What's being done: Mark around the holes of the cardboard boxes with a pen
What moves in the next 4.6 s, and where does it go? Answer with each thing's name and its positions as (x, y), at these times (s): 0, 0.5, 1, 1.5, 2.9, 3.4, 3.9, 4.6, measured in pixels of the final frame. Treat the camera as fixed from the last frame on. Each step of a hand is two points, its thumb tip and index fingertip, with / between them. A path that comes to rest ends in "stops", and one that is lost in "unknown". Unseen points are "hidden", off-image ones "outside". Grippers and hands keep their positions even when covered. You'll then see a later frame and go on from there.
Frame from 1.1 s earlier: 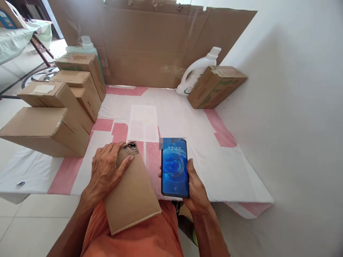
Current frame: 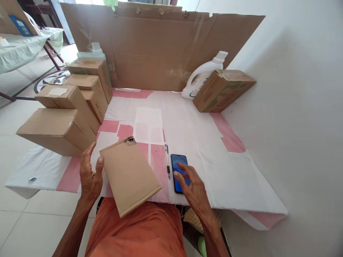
wide cardboard box with small hole: (129, 176) (129, 181) (119, 136) (233, 132) (232, 105) stops
wide cardboard box with large hole: (56, 131) (56, 131) (56, 131) (56, 131) (56, 131) (56, 131) (96, 145) (137, 149)
left hand: (102, 156)/(97, 144) (79, 173)/(105, 162) (98, 151)/(110, 143) (215, 141)/(207, 134) (218, 116)/(206, 117) outside (76, 173)/(89, 161) (116, 170)/(118, 154)
right hand: (174, 171)/(174, 163) (151, 174)/(145, 158) (128, 157)/(137, 132) (244, 146)/(244, 140) unknown

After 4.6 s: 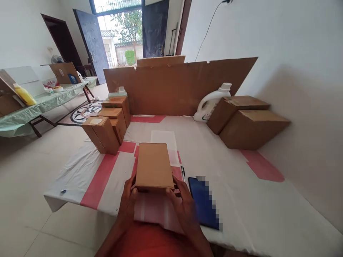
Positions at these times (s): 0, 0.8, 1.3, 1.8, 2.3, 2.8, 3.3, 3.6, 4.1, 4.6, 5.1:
clear pen with black grip: (183, 176) (183, 176) (183, 176) (183, 176) (183, 176) (183, 176) (183, 178) (212, 193) (198, 191) (182, 189) (182, 167)
wide cardboard box with large hole: (154, 167) (151, 170) (147, 194) (155, 220) (151, 222) (163, 227) (167, 219) (164, 217) (158, 213) (158, 216) (163, 218)
left hand: (135, 185)/(137, 172) (128, 181)/(131, 165) (131, 168)/(138, 159) (152, 199)/(157, 183) (138, 198)/(147, 193) (142, 200)/(150, 196) (156, 222)/(158, 188) (161, 219)/(159, 185) (159, 232)/(157, 186) (156, 227)/(155, 184) (147, 212)/(150, 182)
right hand: (168, 186)/(171, 175) (181, 176)/(172, 170) (165, 193)/(163, 192) (158, 193)/(155, 184) (147, 199)/(148, 192) (173, 185)/(170, 182) (188, 192)/(186, 193) (208, 193)/(208, 192) unknown

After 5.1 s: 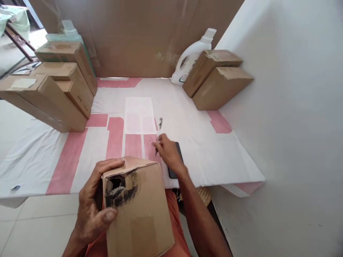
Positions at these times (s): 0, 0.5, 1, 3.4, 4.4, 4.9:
black smartphone: (176, 157) (176, 157) (174, 159) (194, 166) (179, 156) (181, 150)
clear pen with black grip: (159, 136) (149, 146) stops
wide cardboard box with large hole: (138, 208) (139, 210) (137, 209) (135, 207) (120, 176) (116, 167)
left hand: (117, 210)/(122, 164) (118, 204)/(123, 162) (115, 195)/(121, 160) (103, 191)/(115, 159) unknown
right hand: (156, 141)/(157, 142) (165, 155)/(173, 151) (168, 163)/(178, 160) (207, 151)/(174, 158) (180, 157)/(186, 151) (125, 174)/(121, 162)

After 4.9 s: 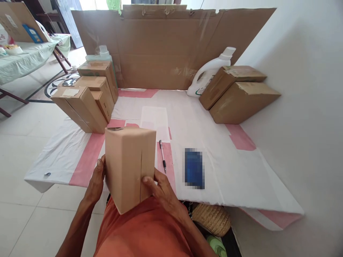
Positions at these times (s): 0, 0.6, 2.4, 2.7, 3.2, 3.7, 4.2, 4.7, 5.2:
wide cardboard box with large hole: (130, 168) (114, 154) (253, 115) stops
narrow cardboard box with white label: (79, 109) (79, 109) (79, 109) (79, 109) (79, 109) (136, 128) (141, 142) (140, 146) (140, 131)
left hand: (103, 159)/(114, 151) (89, 164)/(95, 156) unknown
right hand: (140, 175)/(136, 165) (148, 148)/(135, 158) unknown

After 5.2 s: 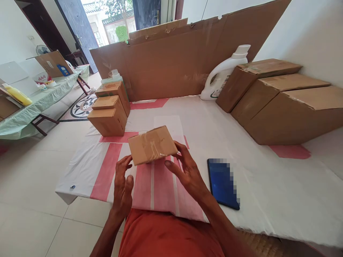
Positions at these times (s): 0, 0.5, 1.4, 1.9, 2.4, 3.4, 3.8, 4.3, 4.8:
narrow cardboard box with white label: (153, 146) (151, 132) (158, 170) (173, 197) (167, 198) (173, 202) (161, 202) (159, 201) (153, 198)
left hand: (129, 173)/(133, 156) (137, 143)/(136, 141) (143, 173)/(140, 158) (151, 201)/(143, 167) (148, 160)/(147, 147) (154, 162)/(155, 150) (137, 160)/(138, 151) (139, 159)/(140, 151) (137, 159)/(137, 151)
right hand: (165, 159)/(167, 142) (163, 140)/(158, 137) (167, 165)/(164, 154) (174, 169)/(155, 178) (174, 166)/(166, 165) (161, 161)/(158, 152) (181, 187)/(184, 183) (196, 186)/(193, 190) (186, 177)/(186, 182)

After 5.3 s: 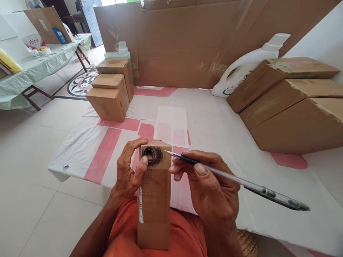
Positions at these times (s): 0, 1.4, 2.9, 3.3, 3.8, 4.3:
clear pen with black grip: hidden hidden (192, 151) (169, 156) (170, 165) (170, 165)
narrow cardboard box with white label: (155, 195) (153, 197) (147, 192) (150, 191) (149, 192) (156, 194)
left hand: (145, 155)/(148, 142) (155, 170)/(152, 142) (142, 162)/(136, 140) (144, 162)/(138, 140) (144, 160)/(137, 139) (152, 161)/(146, 139)
right hand: (196, 162)/(186, 154) (162, 168)/(157, 165) (178, 154)/(183, 163) (167, 168)/(169, 170) (183, 167)/(188, 164) (204, 179)/(213, 182)

